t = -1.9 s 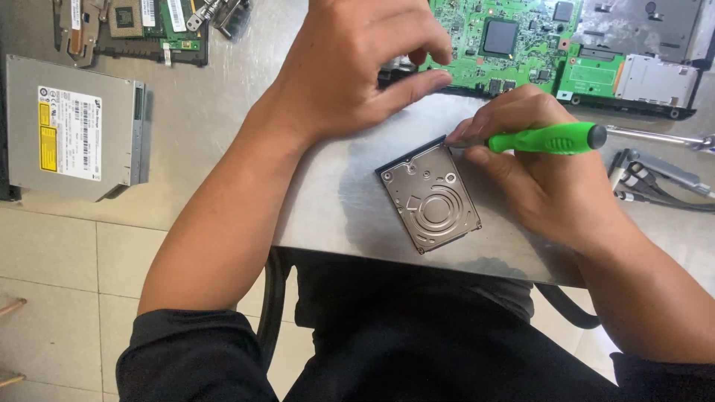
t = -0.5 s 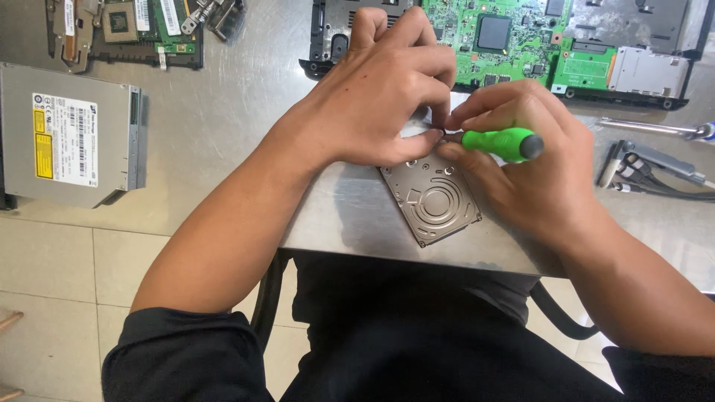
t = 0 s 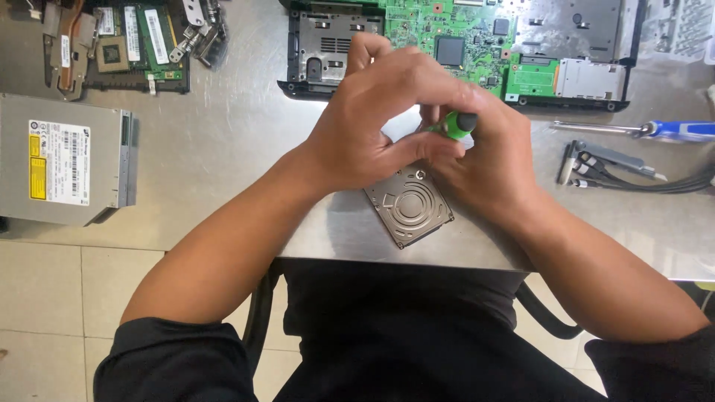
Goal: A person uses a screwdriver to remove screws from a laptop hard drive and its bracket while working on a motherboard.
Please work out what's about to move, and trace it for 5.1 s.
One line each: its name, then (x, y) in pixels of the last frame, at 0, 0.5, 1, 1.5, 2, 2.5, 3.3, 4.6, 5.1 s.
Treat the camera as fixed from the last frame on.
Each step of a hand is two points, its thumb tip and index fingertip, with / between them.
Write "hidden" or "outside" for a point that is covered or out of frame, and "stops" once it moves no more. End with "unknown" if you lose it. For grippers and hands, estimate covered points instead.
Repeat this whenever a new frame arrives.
green screwdriver: (456, 125) (461, 122) (456, 134) (463, 123) (443, 126) (452, 128) (454, 127) (441, 127) (470, 119)
left hand: (467, 142)/(472, 108) (454, 139)/(440, 83) (448, 157)/(444, 121) (445, 144)/(450, 131) (398, 198)/(427, 125) (406, 181)/(419, 140) (409, 167)/(416, 141) (408, 168)/(413, 143) (411, 167)/(419, 142)
right hand: (428, 130)/(436, 119) (484, 119)/(485, 105) (487, 147)/(480, 131) (451, 142)/(492, 124) (473, 124)/(475, 109) (452, 155)/(486, 112) (446, 145)/(486, 116) (461, 142)/(468, 124) (467, 138)/(500, 98)

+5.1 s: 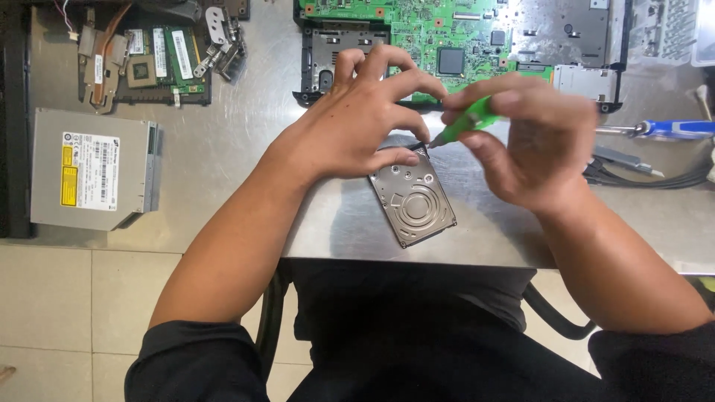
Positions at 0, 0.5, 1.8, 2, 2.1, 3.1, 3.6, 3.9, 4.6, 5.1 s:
green screwdriver: (469, 119) (642, 38) (645, 119) (587, 143) (560, 160) (526, 172) (501, 174) (510, 172) (440, 147) (440, 164)
left hand: (415, 170)/(422, 146) (459, 105)/(440, 126) (417, 180)/(409, 181) (426, 184)/(428, 179) (426, 184)/(433, 180) (428, 180)/(422, 181) (432, 177)/(425, 175) (428, 172)/(421, 172) (430, 178)/(416, 177) (430, 183)/(422, 179)
right hand: (467, 137)/(495, 99) (642, 33)/outside (662, 109)/outside (602, 126)/(684, 120) (577, 151)/(652, 134) (528, 178)/(603, 151) (488, 190)/(547, 156) (503, 185)/(580, 154) (425, 163)/(448, 126) (427, 170)/(442, 146)

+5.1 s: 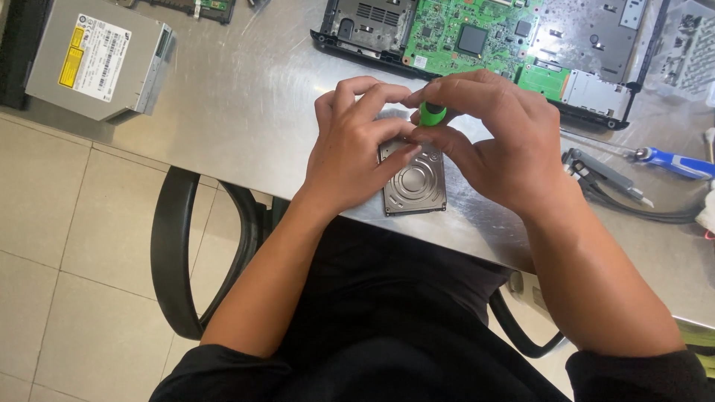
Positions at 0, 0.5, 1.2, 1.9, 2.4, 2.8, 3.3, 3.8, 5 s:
green screwdriver: (430, 115) (435, 124) (422, 133) (440, 132) (445, 118) (443, 127) (440, 114) (438, 121) (577, 70)
left hand: (420, 147)/(413, 142) (418, 148)/(412, 145) (407, 150)/(410, 142) (429, 179)/(419, 114) (431, 181)/(419, 117) (430, 182)/(414, 113) (426, 169)/(414, 119) (428, 171)/(415, 121) (431, 171)/(426, 129)
right hand: (417, 122)/(435, 93) (418, 141)/(444, 106) (427, 138)/(434, 123) (426, 146)/(461, 129) (469, 114)/(472, 99) (442, 135)/(477, 121) (454, 110)/(473, 105) (460, 112)/(462, 107) (620, 65)/(658, 29)

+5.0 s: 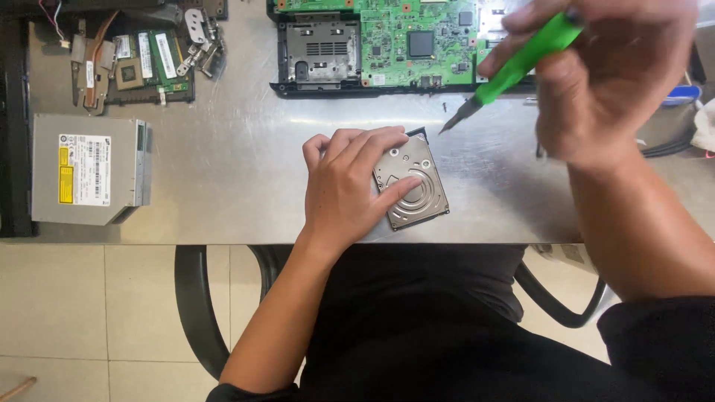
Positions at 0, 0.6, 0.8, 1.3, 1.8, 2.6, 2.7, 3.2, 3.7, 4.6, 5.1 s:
green screwdriver: (521, 65) (633, 1) outside (697, 1) (568, 95) (518, 104) (517, 105) (474, 131) (444, 134) (406, 145) (397, 140)
left hand: (420, 179)/(403, 141) (441, 81)/(447, 108) (452, 89)/(452, 104) (494, 110)/(494, 114) (445, 136)/(427, 125) (419, 136)/(400, 126) (420, 139)/(396, 119) (414, 147)/(411, 131) (410, 148)/(403, 131) (388, 162)/(386, 130) (381, 159)/(381, 156)
right hand: (558, 52)/(581, 12) outside outside outside (609, 94)/(663, 66) (564, 105)/(606, 80) (558, 106)/(609, 77) (478, 161)/(517, 114) (442, 151)/(475, 119) (410, 153)/(413, 135) (398, 146)/(402, 125)

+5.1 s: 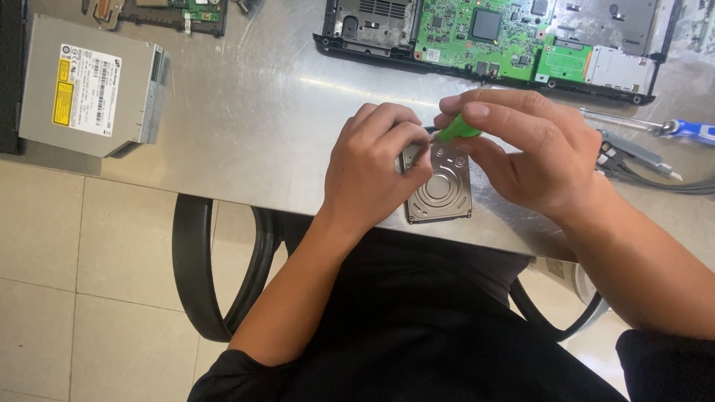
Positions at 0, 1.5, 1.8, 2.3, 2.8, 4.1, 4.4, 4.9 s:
green screwdriver: (456, 128) (457, 116) (464, 129) (459, 129) (472, 131) (471, 136) (467, 135) (476, 110)
left hand: (421, 144)/(422, 142) (419, 143)/(423, 141) (423, 140)/(423, 142) (408, 148)/(428, 130) (395, 145)/(422, 125) (529, 57)/(506, 70) (519, 39)/(549, 36) (543, 70)/(570, 43)
right hand: (451, 134)/(470, 113) (450, 121)/(466, 94) (438, 141)/(484, 115) (489, 115)/(476, 111) (476, 147)/(508, 114) (479, 168)/(484, 151) (453, 187)/(475, 157) (487, 137)/(498, 112)

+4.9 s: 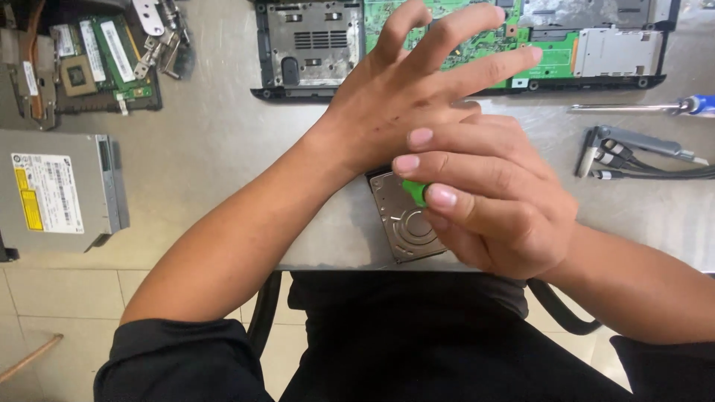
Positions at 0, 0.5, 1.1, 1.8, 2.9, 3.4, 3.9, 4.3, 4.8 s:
green screwdriver: (417, 191) (409, 205) (504, 157) (623, 79) (621, 142) (616, 141) (641, 116) (643, 107) (643, 104)
left hand: (507, 95)/(534, 57) (516, 112)/(522, 72) (482, 83)/(545, 76) (457, 132)/(447, 62) (454, 124)/(434, 53) (459, 123)/(443, 63) (438, 101)/(430, 89) (410, 109)/(390, 109) (405, 91)/(450, 37)
right hand: (436, 215)/(439, 199) (412, 206)/(429, 211) (539, 171)/(601, 142) outside (690, 167)/outside (664, 185)/outside outside outside outside

